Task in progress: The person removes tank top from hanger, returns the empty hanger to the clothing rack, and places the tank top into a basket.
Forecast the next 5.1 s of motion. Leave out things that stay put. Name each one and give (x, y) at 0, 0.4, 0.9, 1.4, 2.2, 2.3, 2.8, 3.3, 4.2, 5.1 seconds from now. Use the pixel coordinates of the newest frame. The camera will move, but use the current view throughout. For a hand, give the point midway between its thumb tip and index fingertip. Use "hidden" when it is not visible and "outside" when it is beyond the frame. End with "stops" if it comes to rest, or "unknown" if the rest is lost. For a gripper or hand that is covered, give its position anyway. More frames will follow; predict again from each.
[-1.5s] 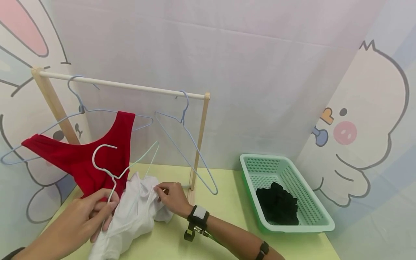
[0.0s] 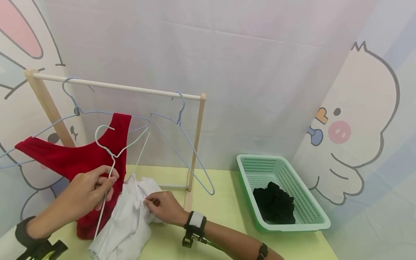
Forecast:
white tank top: (128, 220) (128, 220) (127, 220) (128, 221) (129, 217) (129, 218) (129, 218) (129, 218) (128, 218) (136, 216)
mint green wire hanger: (121, 169) (121, 166) (120, 158) (121, 149) (128, 131) (130, 130) (132, 132) (132, 134) (128, 134) (128, 134)
left hand: (120, 180) (122, 174) (120, 164) (123, 151) (131, 127) (133, 127) (137, 131) (137, 136) (104, 151) (139, 218)
right hand: (148, 202) (148, 203) (141, 221) (142, 228) stops

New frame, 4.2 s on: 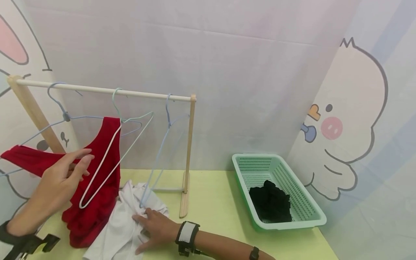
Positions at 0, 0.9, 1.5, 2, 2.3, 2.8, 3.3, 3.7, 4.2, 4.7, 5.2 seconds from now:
white tank top: (124, 224) (131, 221) (136, 218) (139, 219) (142, 220) (145, 228) (149, 232) (152, 233) (154, 232) (165, 221) (182, 211)
left hand: (95, 156) (134, 223) (140, 229) (143, 229) (144, 227) (147, 223) (153, 221) (154, 222) (155, 216) (166, 206) (185, 198)
right hand: (138, 234) (139, 232) (143, 224) (145, 222) (144, 223) (148, 227) (152, 229) (154, 228) (157, 223) (169, 205) (189, 199)

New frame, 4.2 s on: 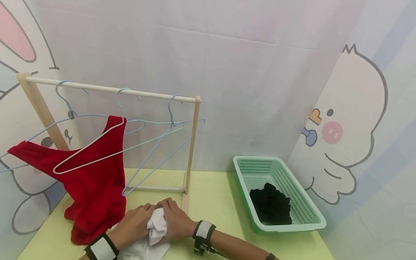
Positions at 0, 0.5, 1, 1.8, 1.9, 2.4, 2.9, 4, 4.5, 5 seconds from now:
white tank top: (155, 231) (164, 221) (180, 215) (231, 206) (236, 203) (250, 184) (264, 171) (269, 174) (267, 176) (264, 177)
left hand: (156, 216) (167, 206) (186, 198) (227, 191) (229, 190) (243, 171) (260, 163) (261, 173) (262, 178) (263, 185)
right hand: (158, 222) (170, 205) (190, 199) (237, 187) (242, 184) (261, 172) (278, 166) (277, 171) (271, 173) (269, 174)

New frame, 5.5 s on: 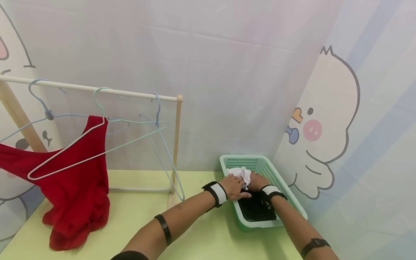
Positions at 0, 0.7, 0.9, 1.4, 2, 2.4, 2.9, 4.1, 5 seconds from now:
left hand: (249, 187) (248, 193) (246, 196) (234, 201) (211, 208) (195, 210) (169, 212) (50, 183) (56, 121)
right hand: (250, 179) (252, 177) (253, 177) (252, 176) (234, 165) (217, 165) (202, 162) (174, 159) (175, 161)

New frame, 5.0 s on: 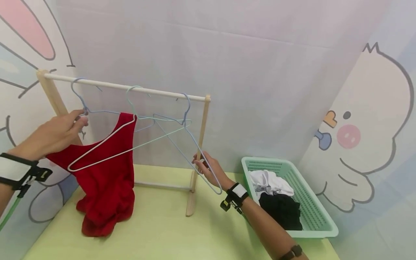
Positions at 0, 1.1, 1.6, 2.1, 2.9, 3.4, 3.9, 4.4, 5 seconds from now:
red tank top: (102, 168) (99, 165) (97, 165) (95, 164) (74, 180) (66, 200) (72, 214) (76, 220) (77, 220)
blue wire hanger: (86, 123) (77, 117) (71, 116) (63, 112) (36, 127) (23, 152) (39, 179) (44, 189) (46, 189)
left hand: (92, 117) (81, 114) (77, 112) (68, 107) (42, 118) (30, 145) (41, 172) (49, 185) (50, 186)
right hand: (198, 160) (199, 160) (198, 160) (199, 159) (198, 160) (199, 160) (198, 159) (187, 177) (125, 184)

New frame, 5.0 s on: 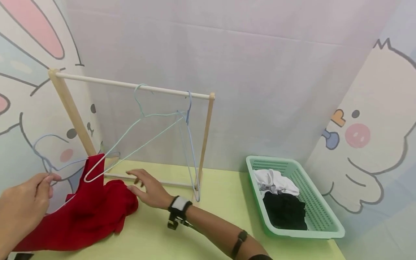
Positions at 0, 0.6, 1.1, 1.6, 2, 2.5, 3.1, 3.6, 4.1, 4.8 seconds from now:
blue wire hanger: (55, 182) (61, 187) (65, 190) (59, 192) (56, 194) (51, 196) (44, 196) (46, 195) (53, 194) (65, 189)
left hand: (59, 179) (64, 184) (65, 187) (61, 193) (57, 194) (51, 195) (47, 193) (49, 192) (59, 193) (70, 189)
right hand: (130, 180) (97, 166) (103, 166) (110, 164) (117, 166) (120, 167) (123, 169) (123, 171) (122, 173) (113, 188)

